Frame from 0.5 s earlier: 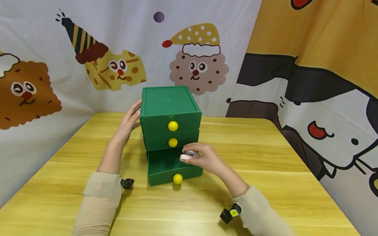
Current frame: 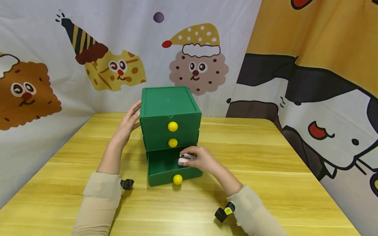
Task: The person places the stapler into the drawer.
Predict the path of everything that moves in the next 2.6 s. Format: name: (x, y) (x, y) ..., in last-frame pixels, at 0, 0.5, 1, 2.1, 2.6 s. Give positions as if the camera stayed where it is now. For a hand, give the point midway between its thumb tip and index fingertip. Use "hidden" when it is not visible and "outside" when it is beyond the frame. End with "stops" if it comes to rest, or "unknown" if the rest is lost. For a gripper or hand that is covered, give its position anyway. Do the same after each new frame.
green drawer with yellow knob: (175, 169) (175, 169) (175, 169) (173, 159) hidden
right hand: (182, 160) (183, 158) (178, 180) (174, 167) unknown

